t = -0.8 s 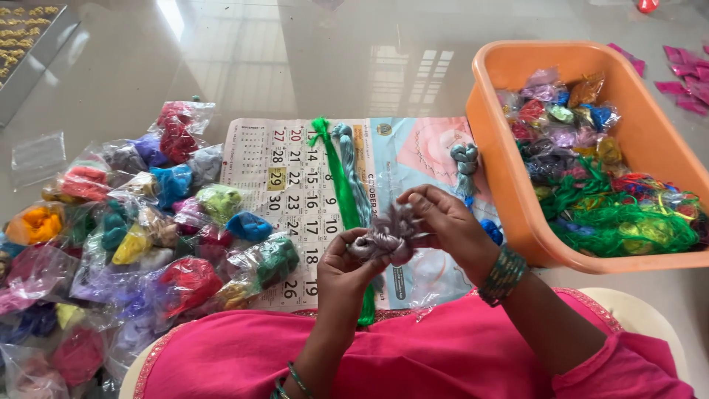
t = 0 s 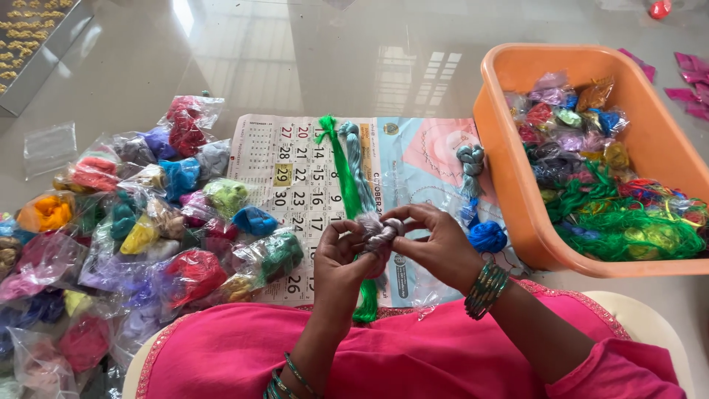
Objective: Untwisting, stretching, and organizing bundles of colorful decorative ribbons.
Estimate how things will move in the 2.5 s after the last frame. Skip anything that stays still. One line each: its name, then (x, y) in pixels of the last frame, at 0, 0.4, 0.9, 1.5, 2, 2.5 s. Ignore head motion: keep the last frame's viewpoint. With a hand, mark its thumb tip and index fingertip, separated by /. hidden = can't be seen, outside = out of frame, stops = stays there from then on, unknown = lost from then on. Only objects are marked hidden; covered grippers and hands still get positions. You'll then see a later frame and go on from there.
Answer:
mauve-grey twisted ribbon bundle: (378, 237) (380, 238) (381, 252) (373, 246) (367, 226) (374, 235)
left hand: (376, 250)/(360, 229) (374, 247)/(358, 227) (364, 240)/(375, 231) (360, 236)/(372, 240) (336, 236)/(346, 238) (345, 230)/(357, 239)
right hand: (391, 243)/(381, 221) (395, 232)/(384, 226) (400, 220)/(385, 218) (392, 254)/(386, 231) (403, 227)/(391, 227) (400, 231)/(390, 221)

